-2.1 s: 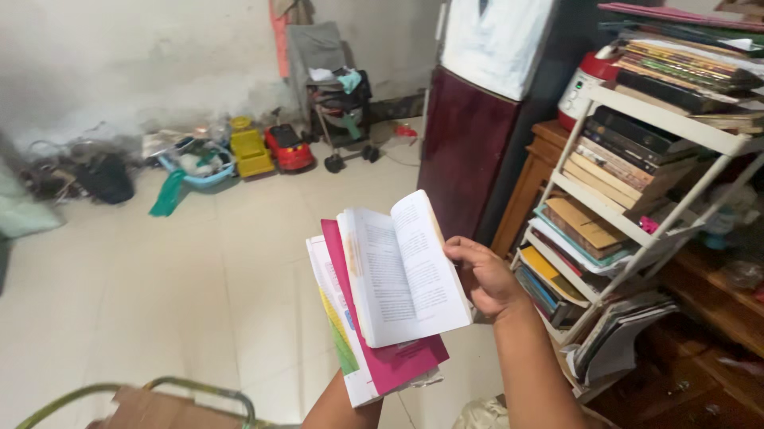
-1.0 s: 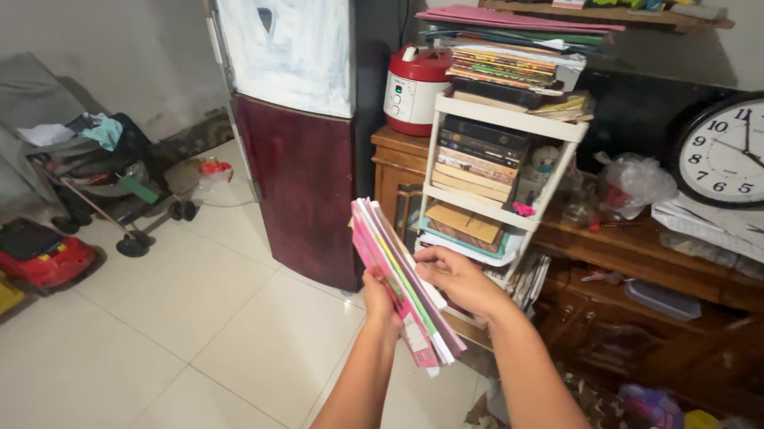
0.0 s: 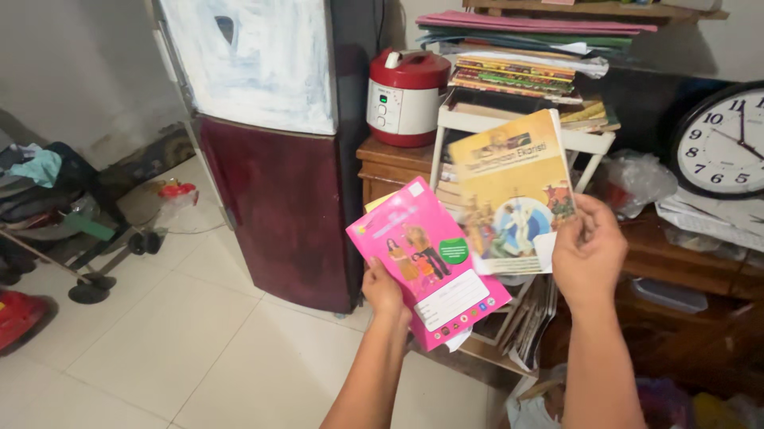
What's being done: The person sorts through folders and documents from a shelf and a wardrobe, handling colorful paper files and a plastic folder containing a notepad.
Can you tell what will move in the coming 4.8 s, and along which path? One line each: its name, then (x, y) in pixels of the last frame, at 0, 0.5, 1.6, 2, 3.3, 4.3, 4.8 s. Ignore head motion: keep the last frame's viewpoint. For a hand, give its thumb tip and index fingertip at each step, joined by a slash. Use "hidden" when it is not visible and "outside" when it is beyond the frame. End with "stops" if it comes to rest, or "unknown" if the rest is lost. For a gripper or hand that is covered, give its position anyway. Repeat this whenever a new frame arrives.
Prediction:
small yellow illustrated book: (511, 193) (486, 230) (428, 275) (446, 281) (437, 259) (423, 245) (419, 245)
stack of booklets with pink cover: (426, 265) (491, 241) (432, 281) (448, 281) (440, 264) (426, 250) (421, 251)
left hand: (371, 259)/(390, 261) (411, 226)/(438, 215) (377, 292)/(375, 283) (405, 307)/(389, 292) (421, 287)/(415, 277) (417, 284)/(408, 276) (413, 284)/(404, 275)
right hand: (569, 217)/(571, 198) (517, 234)/(510, 219) (445, 301)/(444, 285) (475, 320)/(479, 299) (482, 309)/(486, 297) (452, 343)/(454, 305) (488, 318)/(475, 315)

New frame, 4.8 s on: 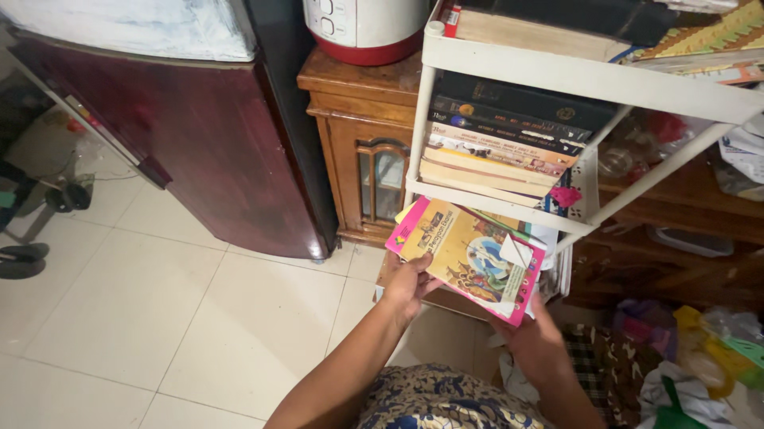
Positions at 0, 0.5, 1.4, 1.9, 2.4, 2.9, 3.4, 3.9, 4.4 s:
small yellow illustrated book: (467, 256) (486, 252) (492, 225) (502, 215) (499, 212) (507, 215) stops
stack of booklets with pink cover: (466, 259) (485, 253) (489, 234) (498, 225) (496, 221) (504, 225) stops
left hand: (430, 255)/(414, 240) (448, 254)/(446, 244) (442, 238)/(415, 223) (448, 210)/(429, 207) (442, 213)/(425, 211) (472, 243)/(463, 238) (538, 305)/(533, 296) (530, 401)/(529, 387) outside
right hand: (536, 301)/(513, 290) (532, 291)/(544, 276) (532, 263)/(539, 258) (536, 242)/(544, 239) (529, 237)/(531, 238) (530, 272)/(527, 274) (583, 312)/(577, 313) (611, 427)/(609, 415) outside

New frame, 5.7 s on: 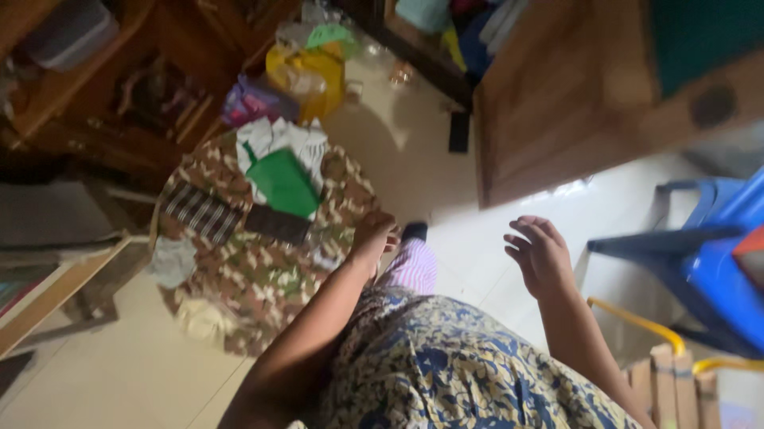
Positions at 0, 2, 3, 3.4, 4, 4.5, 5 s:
right hand: (523, 225)/(523, 220) outside outside unknown

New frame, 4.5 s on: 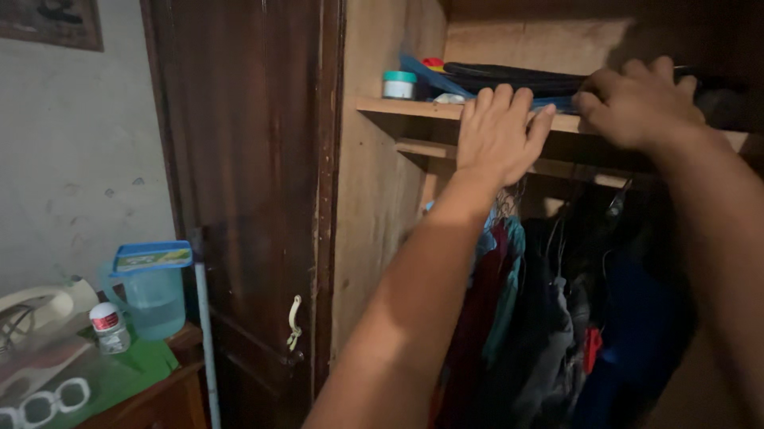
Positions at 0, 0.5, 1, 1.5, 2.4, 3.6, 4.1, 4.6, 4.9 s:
bunch of yellow and pink paper folders: hidden hidden (445, 47) (445, 47) (445, 47) (562, 19) outside (554, 71) (549, 80)
flat black zippered case: (555, 81) (593, 62) (581, 37) (571, 59) (582, 31) (563, 4) outside (574, 22) (561, 60)
blue-grey plastic folder: hidden hidden hidden hidden hidden (555, 41) (564, 25) (541, 58) (541, 58)
left hand: (552, 108)/(527, 103) (558, 101)/(538, 86) (555, 100)/(538, 122) (558, 125)/(534, 78) (546, 117)/(536, 118) (543, 119)/(533, 126) (547, 120)/(536, 129) (549, 118)/(539, 121) (550, 118)/(540, 111)
right hand: (582, 103)/(595, 87) (572, 122)/(595, 66) (619, 67)/(598, 39) (607, 86)/(601, 72) (565, 109)/(578, 80) (570, 55)/(575, 36) (561, 90)/(558, 76) (578, 81)/(594, 4) (564, 87)/(570, 78)

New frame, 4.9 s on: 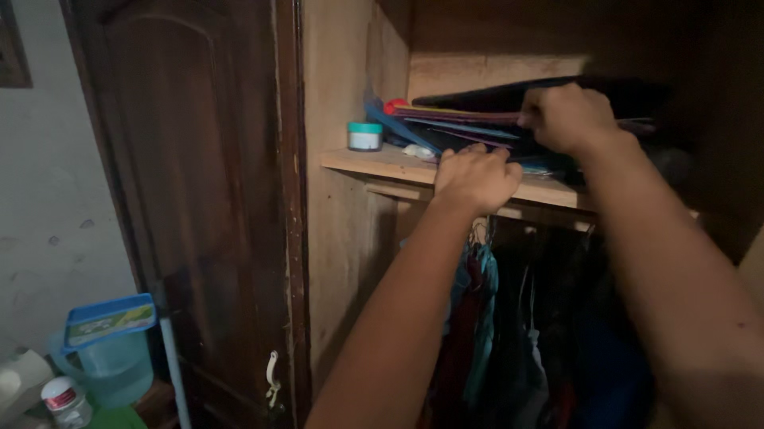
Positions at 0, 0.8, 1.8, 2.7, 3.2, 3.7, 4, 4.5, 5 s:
bunch of yellow and pink paper folders: (507, 117) (518, 127) (340, 340) outside outside outside hidden hidden hidden
left hand: (510, 163)/(501, 151) (511, 165)/(491, 134) (341, 256)/(348, 229) outside outside unknown
right hand: (522, 125)/(527, 115) (537, 144)/(532, 116) (451, 402)/(420, 382) outside outside outside outside unknown

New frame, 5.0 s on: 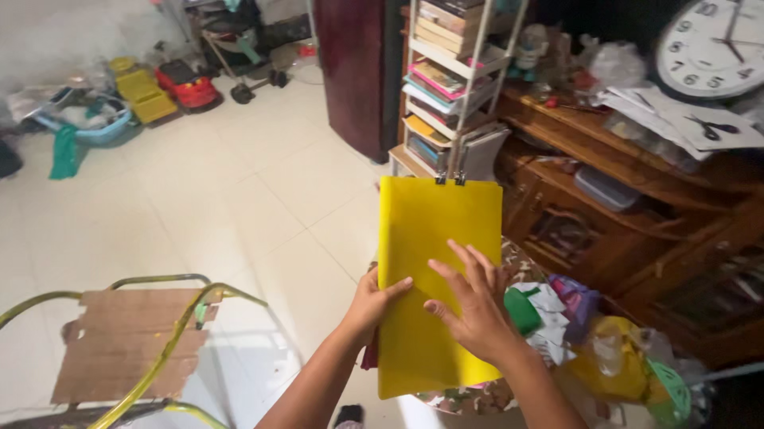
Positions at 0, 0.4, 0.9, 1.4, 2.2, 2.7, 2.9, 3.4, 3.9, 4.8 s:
bunch of yellow and pink paper folders: (439, 286) (383, 270) (297, 266) (280, 217) (313, 135) (307, 96) (302, 85) (317, 97) (316, 86) (317, 99)
left hand: (408, 281)/(411, 269) (334, 274)/(341, 264) (211, 238)/(254, 236) (206, 206)/(226, 197) (253, 97)/(279, 102) (273, 88)/(294, 97) (293, 87)/(316, 100) (314, 99)/(325, 116) (309, 79)/(331, 92) (296, 75)/(317, 89)
right hand: (437, 303)/(442, 263) (440, 252)/(460, 258) (361, 243)/(363, 241) (344, 220)/(335, 213) (359, 148)/(356, 141) (341, 69)/(343, 73) (307, 35)/(313, 38) (319, 34)/(325, 44) (324, 40)/(327, 41) (341, 78)/(343, 84)

